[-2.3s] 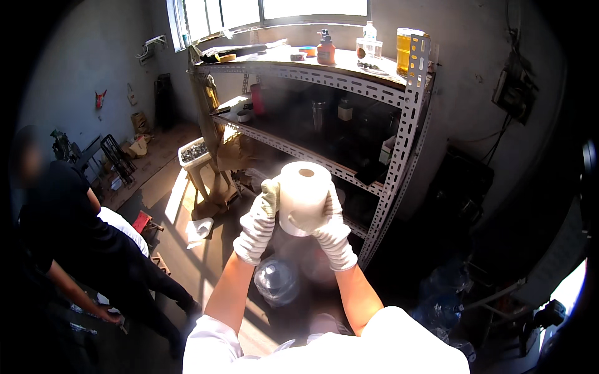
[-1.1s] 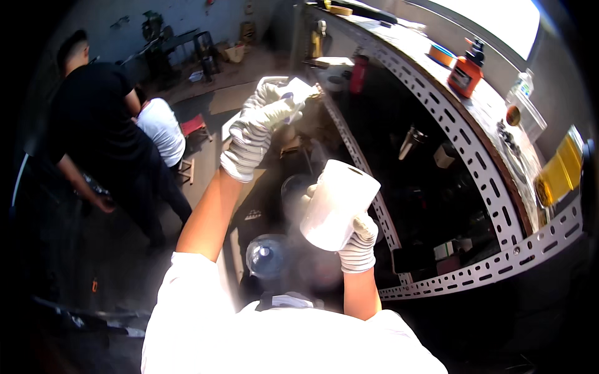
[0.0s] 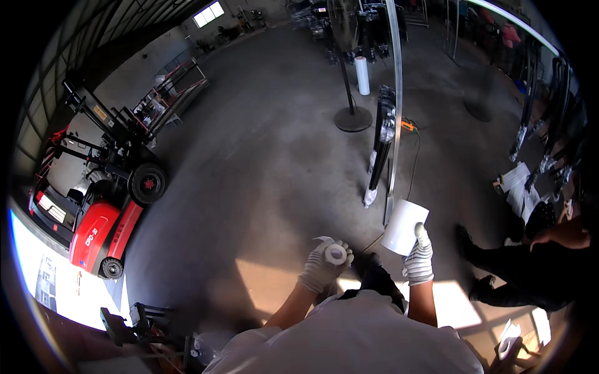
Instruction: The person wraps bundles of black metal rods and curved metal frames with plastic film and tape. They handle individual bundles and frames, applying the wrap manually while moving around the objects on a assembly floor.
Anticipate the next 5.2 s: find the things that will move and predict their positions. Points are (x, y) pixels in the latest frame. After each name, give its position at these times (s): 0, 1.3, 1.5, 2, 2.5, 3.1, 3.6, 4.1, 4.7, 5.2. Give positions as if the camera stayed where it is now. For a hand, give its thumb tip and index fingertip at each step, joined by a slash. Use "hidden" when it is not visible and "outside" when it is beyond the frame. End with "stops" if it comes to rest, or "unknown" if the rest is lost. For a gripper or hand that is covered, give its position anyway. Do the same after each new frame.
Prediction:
small roll of stretch film: (404, 227) (402, 107) (403, 109) (396, 100) stops
roll of blue and white sticker tape: (334, 253) (319, 102) (335, 93) (359, 78) (383, 78) (374, 69) (369, 65) (370, 70) (373, 90) (379, 98)
left hand: (333, 239)/(340, 242) (321, 108)/(327, 104) (334, 102)/(342, 94) (361, 82)/(366, 81) (376, 72)/(378, 80) (368, 75)/(375, 62) (366, 70)/(372, 65) (370, 73)/(373, 74) (395, 113)/(399, 112) (378, 115)/(399, 111)
right hand: (419, 227)/(406, 216) (391, 104)/(413, 108) (392, 109)/(414, 111) (352, 83)/(370, 81) (380, 76)/(389, 79) (381, 70)/(381, 74) (374, 68)/(372, 67) (374, 71)/(373, 73) (376, 95)/(377, 95) (383, 104)/(382, 102)

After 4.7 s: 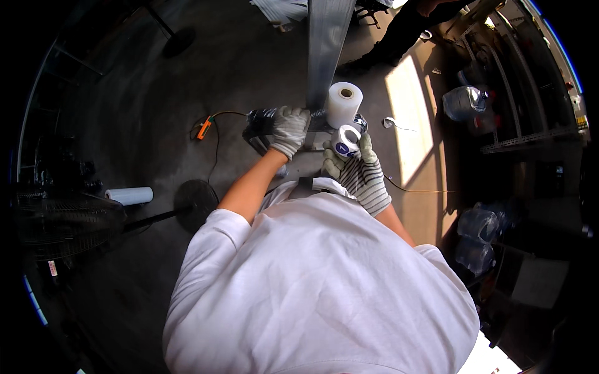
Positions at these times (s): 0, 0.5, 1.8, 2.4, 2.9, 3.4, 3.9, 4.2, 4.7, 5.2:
roll of blue and white sticker tape: (348, 140) (359, 132) (313, 115) (305, 115) (305, 115) hidden hidden hidden hidden hidden
left hand: (308, 119)/(306, 113) (325, 147)/(311, 110) (301, 117)/(300, 107) (282, 123)/(273, 106) (344, 153)/(357, 154) (479, 132)/(479, 127) (497, 69)/(493, 68) (457, 18)/(456, 18) outside outside
right hand: (369, 135)/(337, 137) (381, 127)/(347, 130) (302, 118)/(303, 120) (300, 143)/(297, 151) (357, 158)/(347, 163) (485, 130)/(476, 134) (503, 71)/(497, 70) (467, 21)/(460, 19) outside outside

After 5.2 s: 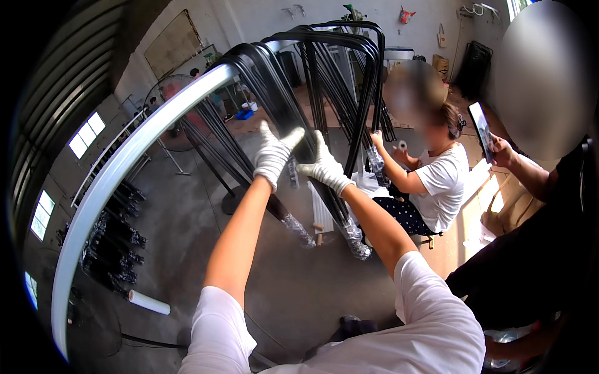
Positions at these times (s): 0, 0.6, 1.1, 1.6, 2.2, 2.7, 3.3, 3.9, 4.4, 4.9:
bundle of black U-shaped metal frames: (285, 131) (223, 160) (146, 255) (135, 297) (142, 313) (132, 294) (143, 276) (129, 299) (116, 312) (72, 332)
bundle of black U-shaped metal frames: (346, 75) (346, 75) (346, 75) (370, 94) (352, 98) (275, 147) (188, 221) (185, 261) stops
left hand: (300, 133)/(266, 123) (212, 150)/(240, 115) (132, 290)/(144, 209) (120, 327)/(112, 244) (131, 339)/(110, 247) (118, 336)/(116, 245) (113, 325)/(126, 251) (119, 352)/(110, 279) (82, 351)/(67, 260) unknown
right hand: (298, 169)/(319, 131) (275, 225)/(271, 183) (220, 328)/(214, 288) (356, 105)/(379, 106) (341, 92)/(361, 73) (235, 122)/(268, 80) (136, 252)/(158, 186) (208, 362)/(198, 319) (215, 359)/(216, 340) (168, 361)/(167, 332)

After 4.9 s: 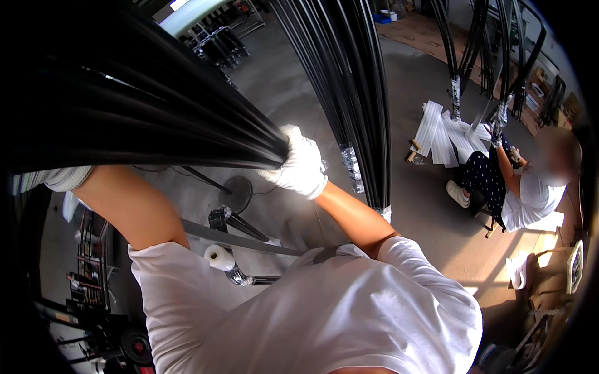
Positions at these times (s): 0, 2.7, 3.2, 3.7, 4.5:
bundle of black U-shaped metal frames: (140, 108) (48, 295) (78, 303) (108, 290) (182, 266)

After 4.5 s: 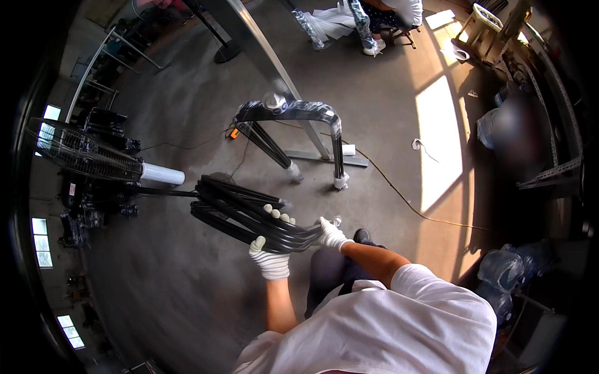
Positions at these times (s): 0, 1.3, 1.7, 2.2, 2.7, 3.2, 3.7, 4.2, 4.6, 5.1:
small roll of stretch film: (348, 150) (348, 150) (348, 150) (342, 159) (396, 143) (425, 129) (434, 194) (388, 146) (366, 130) (363, 119)
bundle of black U-shaped metal frames: (248, 217) (296, 178) (290, 157) (290, 157) (290, 157) (290, 157) (290, 157) (290, 157) (290, 157) (293, 153)
left hand: (263, 237)/(268, 205) (307, 136)/(292, 145) (369, 142)/(363, 149) (347, 155)/(339, 159) (385, 142)/(383, 140) (424, 135)/(404, 125) (389, 206)/(389, 202) (352, 162)/(356, 166) (341, 167)/(338, 165) (342, 142)/(338, 144)
right hand: (312, 233)/(314, 224) (354, 174)/(351, 172) (375, 151)/(374, 153) (372, 156)/(372, 159) (398, 135)/(391, 144) (436, 136)/(411, 121) (449, 213)/(413, 161) (402, 149)/(364, 130) (376, 147)/(350, 115) (368, 118)/(347, 108)

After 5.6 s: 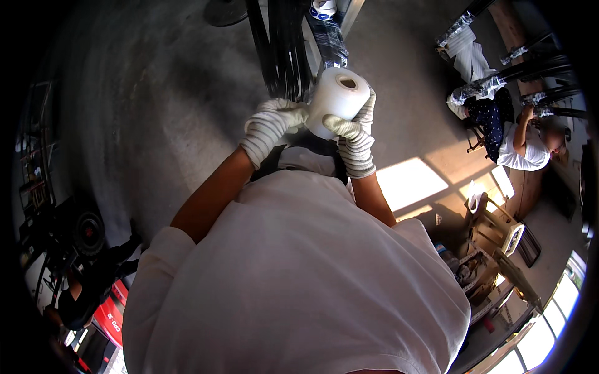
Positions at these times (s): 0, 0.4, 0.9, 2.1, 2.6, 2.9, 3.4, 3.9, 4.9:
small roll of stretch film: (337, 102) (342, 101) (357, 141) (377, 107) (356, 94) (312, 85) (303, 67) (277, 74) hidden
bundle of black U-shaped metal frames: (283, 51) (274, 45) (284, 34) (274, 36) (257, 34) (255, 33) (262, 34) (243, 34) (243, 59)
left hand: (308, 113)/(304, 108) (297, 101)/(296, 93) (318, 95)/(322, 92) (306, 58)/(301, 54) (281, 66)/(279, 43) (286, 68)/(278, 43) (278, 75)/(267, 45) (246, 35)/(212, 50) (232, 76)/(236, 79)
right hand: (329, 122)/(356, 81) (322, 132)/(368, 89) (385, 170)/(376, 126) (404, 119)/(394, 92) (375, 96)/(370, 76) (326, 84)/(322, 66) (317, 61)/(306, 57) (289, 66)/(274, 64) (248, 81)/(253, 71)

